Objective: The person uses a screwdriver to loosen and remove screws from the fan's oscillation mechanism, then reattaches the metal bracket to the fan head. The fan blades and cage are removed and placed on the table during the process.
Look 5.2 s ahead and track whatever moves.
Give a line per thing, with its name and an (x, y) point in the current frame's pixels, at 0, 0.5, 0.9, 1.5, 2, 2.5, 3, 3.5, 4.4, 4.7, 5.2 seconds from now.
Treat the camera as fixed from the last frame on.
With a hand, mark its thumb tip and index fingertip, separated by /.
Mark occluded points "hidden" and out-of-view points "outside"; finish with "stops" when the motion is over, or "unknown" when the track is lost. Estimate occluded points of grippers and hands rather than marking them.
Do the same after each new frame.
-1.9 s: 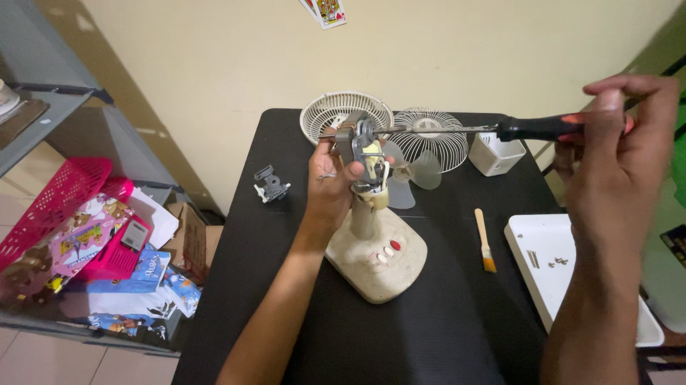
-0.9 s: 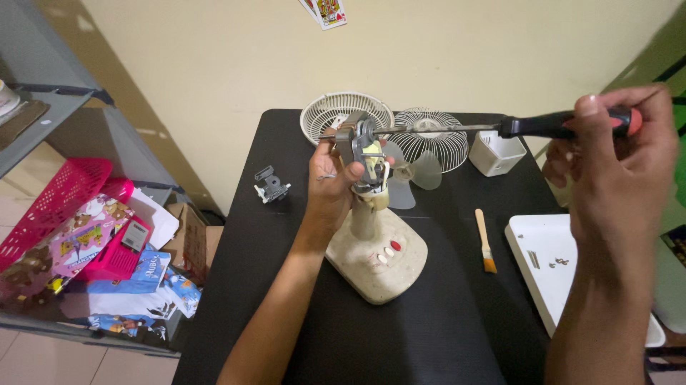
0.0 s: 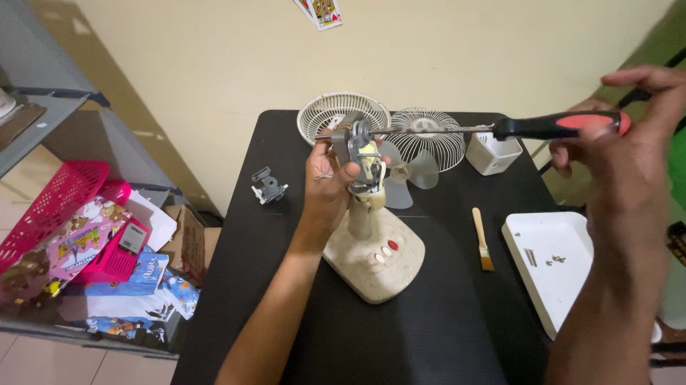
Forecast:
right hand: (583, 133)/(600, 82) (582, 114)/(609, 85) (585, 128)/(629, 86) (608, 103)/(581, 99) (575, 120)/(608, 80) (616, 106)/(625, 93) (608, 100)/(584, 111) (573, 123)/(590, 91) (584, 100)/(613, 69) (599, 98)/(591, 100) (589, 102)/(595, 85)

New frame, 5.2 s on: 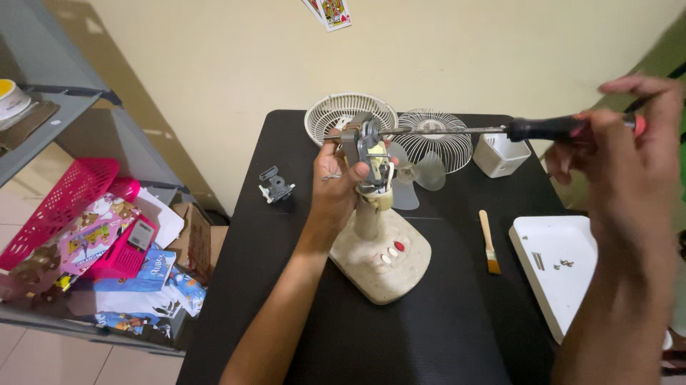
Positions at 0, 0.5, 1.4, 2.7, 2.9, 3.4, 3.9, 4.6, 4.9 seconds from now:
right hand: (601, 107)/(607, 90) (595, 115)/(608, 101) (605, 112)/(597, 102) (599, 105)/(592, 108) (597, 113)/(600, 94) (596, 122)/(602, 100) (603, 116)/(605, 107) (591, 114)/(595, 109) (595, 138)/(615, 109)

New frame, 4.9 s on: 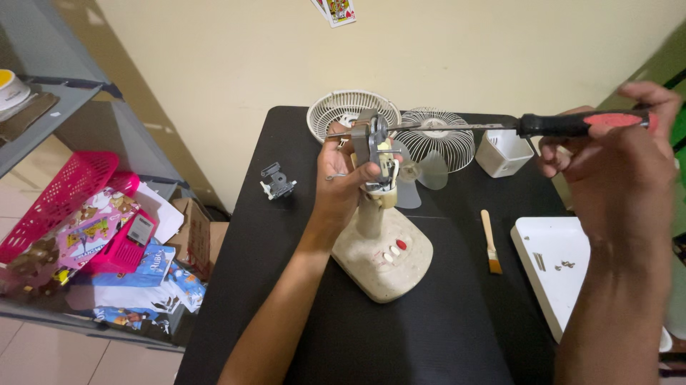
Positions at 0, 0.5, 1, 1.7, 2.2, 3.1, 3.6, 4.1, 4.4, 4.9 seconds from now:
right hand: (601, 137)/(623, 108) (606, 107)/(597, 104) (601, 116)/(592, 102) (613, 116)/(605, 105) (591, 111)/(609, 89) (624, 107)/(616, 91) (604, 112)/(590, 113) (606, 109)/(617, 90) (612, 100)/(618, 94) (582, 121)/(611, 77)

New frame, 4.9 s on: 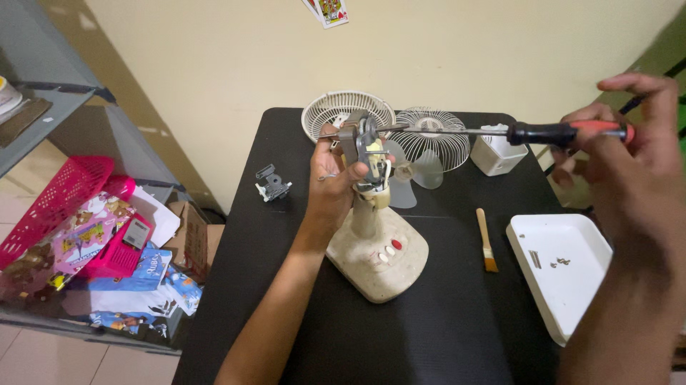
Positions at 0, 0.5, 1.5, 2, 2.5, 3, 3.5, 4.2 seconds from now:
left hand: (366, 167)/(354, 128) (366, 168)/(356, 130) (364, 165)/(355, 126) (362, 166)/(352, 127) (370, 174)/(358, 131) (382, 174)/(357, 142) (389, 172)/(356, 143) (377, 174)/(350, 145)
right hand: (575, 119)/(603, 74) (579, 113)/(597, 89) (564, 122)/(591, 93) (564, 133)/(587, 101) (604, 98)/(596, 100) (603, 100)/(596, 104) (589, 111)/(580, 117) (587, 109)/(586, 98)

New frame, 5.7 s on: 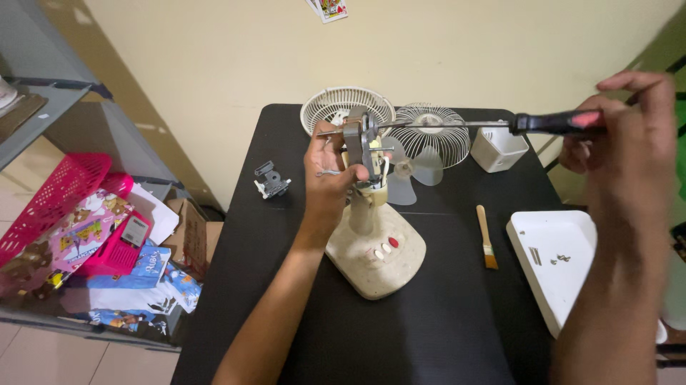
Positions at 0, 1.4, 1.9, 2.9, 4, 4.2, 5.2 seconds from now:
black and red screwdriver: (532, 123) (533, 126) (521, 134) (530, 122) (554, 122) (518, 142) (429, 137)
left hand: (375, 169)/(346, 140) (369, 164)/(349, 133) (367, 167)/(351, 130) (369, 164)/(353, 130) (362, 154)/(358, 121) (363, 156)/(360, 122) (367, 162)/(358, 128)
right hand: (617, 99)/(598, 97) (601, 101)/(592, 92) (578, 110)/(573, 117) (585, 100)/(577, 89) (620, 92)/(591, 106) (540, 100)/(531, 103) (388, 142)/(398, 140)

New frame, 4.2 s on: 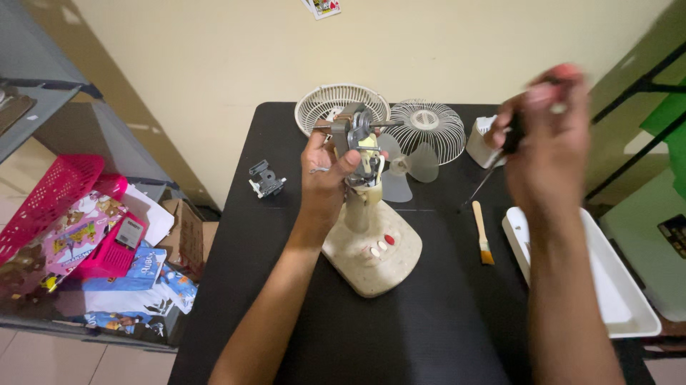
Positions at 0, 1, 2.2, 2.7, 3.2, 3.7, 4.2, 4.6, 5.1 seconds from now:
black and red screwdriver: (513, 137) (424, 134) (424, 143) stops
right hand: (534, 94)/(526, 97) (382, 140)/(392, 137) (392, 140)/(389, 121) (392, 136)/(393, 121) (392, 136)/(396, 118) (398, 132)/(397, 122) (390, 136)/(394, 118) (398, 137)/(395, 122) (398, 132)/(399, 122)

